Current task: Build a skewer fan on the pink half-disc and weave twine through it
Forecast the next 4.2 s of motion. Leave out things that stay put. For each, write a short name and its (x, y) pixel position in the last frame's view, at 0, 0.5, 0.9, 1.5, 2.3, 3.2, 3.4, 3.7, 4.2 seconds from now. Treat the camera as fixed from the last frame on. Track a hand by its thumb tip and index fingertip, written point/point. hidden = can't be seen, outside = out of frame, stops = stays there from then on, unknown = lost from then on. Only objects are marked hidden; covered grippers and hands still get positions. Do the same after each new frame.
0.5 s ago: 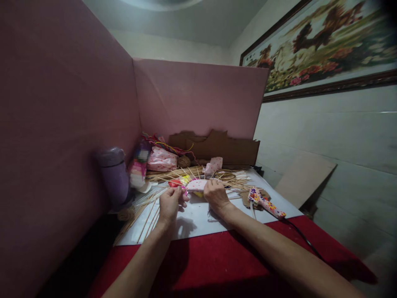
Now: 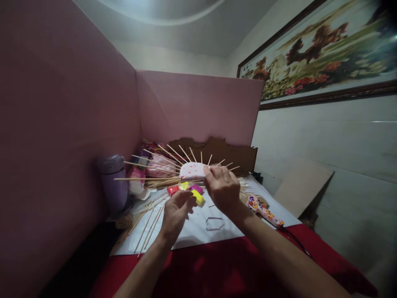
pink half-disc with skewer spokes: (196, 171) (219, 159) (203, 179) (197, 177) (193, 183) (202, 178) (206, 180) (204, 182) (202, 182)
left hand: (197, 195)/(194, 195) (203, 203)/(203, 209) (194, 182)/(199, 183) (185, 178)/(188, 176) (185, 182)/(186, 182) (201, 181)/(200, 183) (211, 193)/(209, 191) (208, 194)/(207, 197) (206, 193)/(204, 197)
right hand: (207, 175)/(205, 167) (207, 168)/(209, 176) (195, 181)/(193, 185) (227, 176)/(206, 188) (212, 183)/(206, 194) (218, 179)/(215, 186) (216, 181)/(214, 187) (212, 185)/(211, 191) (211, 187)/(212, 193)

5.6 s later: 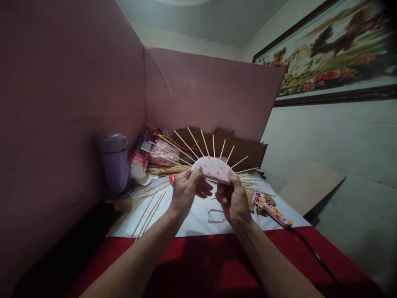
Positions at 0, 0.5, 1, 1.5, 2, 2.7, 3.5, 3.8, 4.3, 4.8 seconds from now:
pink half-disc with skewer spokes: (212, 170) (215, 171) (215, 171) (216, 171) (211, 172) (210, 173) (203, 171) (200, 169) (203, 170) (198, 167)
left hand: (202, 166)/(207, 179) (207, 170)/(208, 175) (202, 172)/(204, 177) (197, 166)/(204, 177) (194, 167)/(196, 178) (193, 169)/(196, 179) (200, 169)/(201, 173) (198, 167)/(197, 172) (202, 168)/(201, 175) (195, 164)/(195, 168)
right hand: (228, 173)/(225, 179) (229, 175)/(226, 180) (230, 175)/(227, 180) (232, 173)/(227, 181) (233, 171)/(221, 187) (228, 172)/(219, 183) (221, 175)/(209, 188) (211, 181)/(204, 186) (211, 186)/(210, 188) (193, 209)/(194, 206)

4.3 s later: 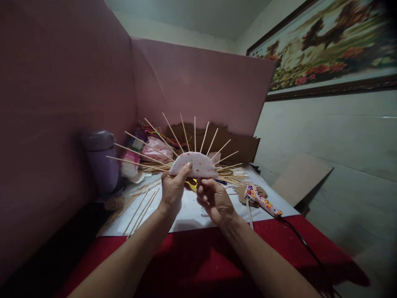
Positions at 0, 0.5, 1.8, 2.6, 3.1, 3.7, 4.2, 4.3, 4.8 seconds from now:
left hand: (192, 163)/(192, 170) (185, 160)/(185, 164) (187, 163)/(189, 164) (188, 163)/(191, 162) (188, 163)/(191, 164) (188, 165)/(191, 166) (185, 166)/(189, 167) (185, 167)/(189, 168) (181, 163)/(185, 165)
right hand: (202, 181)/(201, 183) (183, 204)/(185, 202) (213, 169)/(204, 182) (214, 170)/(203, 185) (213, 171)/(202, 184) (204, 174)/(201, 184) (208, 173)/(201, 183) (207, 173)/(201, 183) (198, 190)/(194, 193)

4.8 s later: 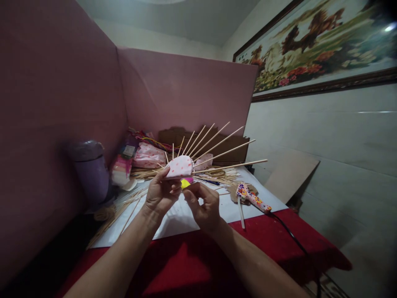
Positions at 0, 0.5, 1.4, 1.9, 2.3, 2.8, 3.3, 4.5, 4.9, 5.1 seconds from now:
pink half-disc with skewer spokes: (179, 167) (185, 168) (186, 169) (186, 168) (188, 170) (191, 169) (189, 170) (190, 175) (198, 169) (202, 165)
left hand: (171, 168)/(174, 170) (175, 170)/(178, 171) (176, 171)/(179, 171) (178, 170)/(180, 170) (185, 172)/(186, 174) (190, 176)/(191, 179) (184, 171)/(186, 179) (159, 164)/(156, 159) (186, 189)/(184, 188) (190, 212)/(189, 211)
right hand: (186, 193)/(184, 197) (198, 181)/(195, 186) (199, 179)/(196, 194) (201, 174)/(198, 186) (203, 170)/(202, 175) (204, 170)/(205, 173) (204, 170)/(203, 173) (201, 175)/(204, 177) (208, 171)/(211, 173) (213, 167)/(215, 170)

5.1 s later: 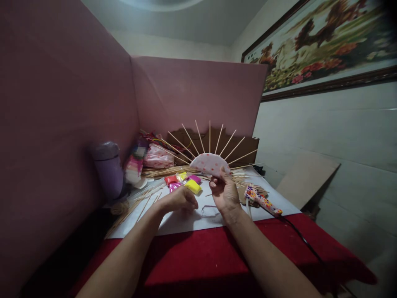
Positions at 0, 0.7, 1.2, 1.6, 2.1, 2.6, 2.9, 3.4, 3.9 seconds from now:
pink half-disc with skewer spokes: (210, 165) (206, 166) (203, 167) (194, 172) (192, 172) stops
left hand: (198, 210)/(197, 209) (188, 181)/(184, 185) (197, 186)/(194, 178) (194, 174)/(196, 173) (194, 175)/(193, 173) stops
right hand: (220, 167)/(222, 170) (216, 168)/(219, 172) (212, 170)/(216, 172) (203, 174)/(204, 177) (202, 174)/(203, 177) (202, 174)/(203, 177) (204, 174)/(201, 178) (201, 175)/(202, 181) (202, 175)/(202, 181)

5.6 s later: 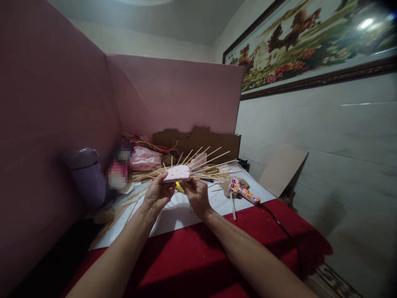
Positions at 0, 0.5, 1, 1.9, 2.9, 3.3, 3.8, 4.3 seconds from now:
right hand: (180, 182)/(179, 182) (181, 179)/(180, 186) (177, 187)/(175, 183) (175, 191)/(172, 191) (174, 192)/(177, 197) (172, 194)/(177, 200) stops

